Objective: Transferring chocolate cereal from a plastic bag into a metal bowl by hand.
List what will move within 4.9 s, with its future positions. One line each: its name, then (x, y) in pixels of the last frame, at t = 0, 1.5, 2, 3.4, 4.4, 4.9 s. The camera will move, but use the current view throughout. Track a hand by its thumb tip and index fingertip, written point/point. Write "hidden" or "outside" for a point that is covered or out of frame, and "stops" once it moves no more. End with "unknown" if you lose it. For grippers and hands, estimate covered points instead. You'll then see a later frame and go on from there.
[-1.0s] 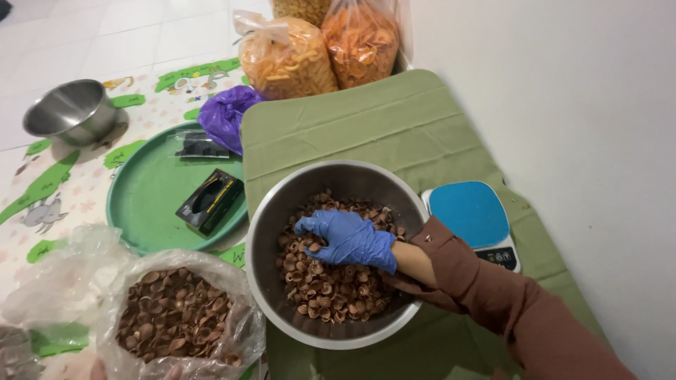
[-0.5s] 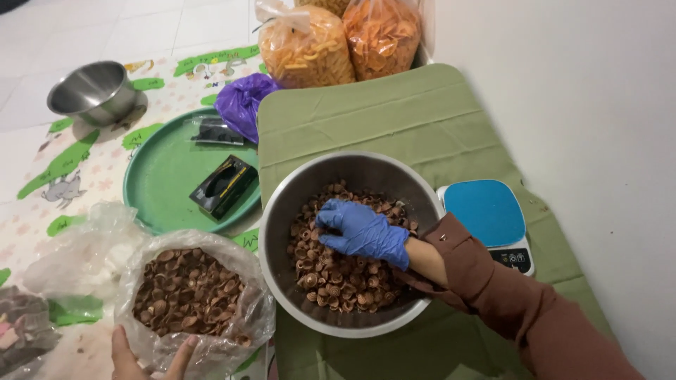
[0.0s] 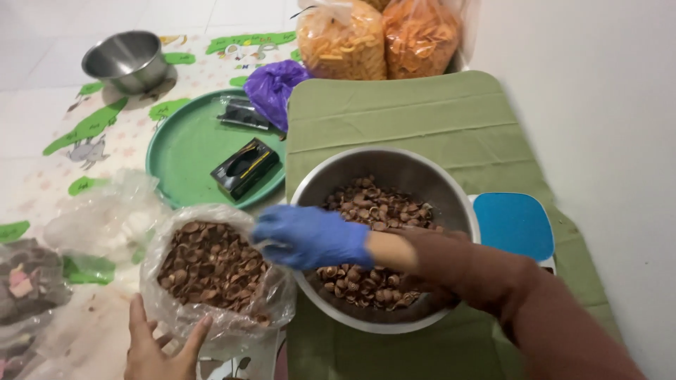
handful of chocolate cereal: hidden hidden hidden (258, 235) (346, 215) (346, 212)
left hand: (209, 317)/(131, 296) (206, 318)/(147, 283) (212, 319)/(152, 285) (207, 321)/(143, 292) (206, 314)/(142, 291) (207, 312)/(137, 290)
right hand: (266, 257)/(254, 247) (222, 301)/(211, 251) (227, 299)/(195, 269) (258, 261)/(235, 243) (347, 216)/(335, 200) (338, 214)/(338, 204)

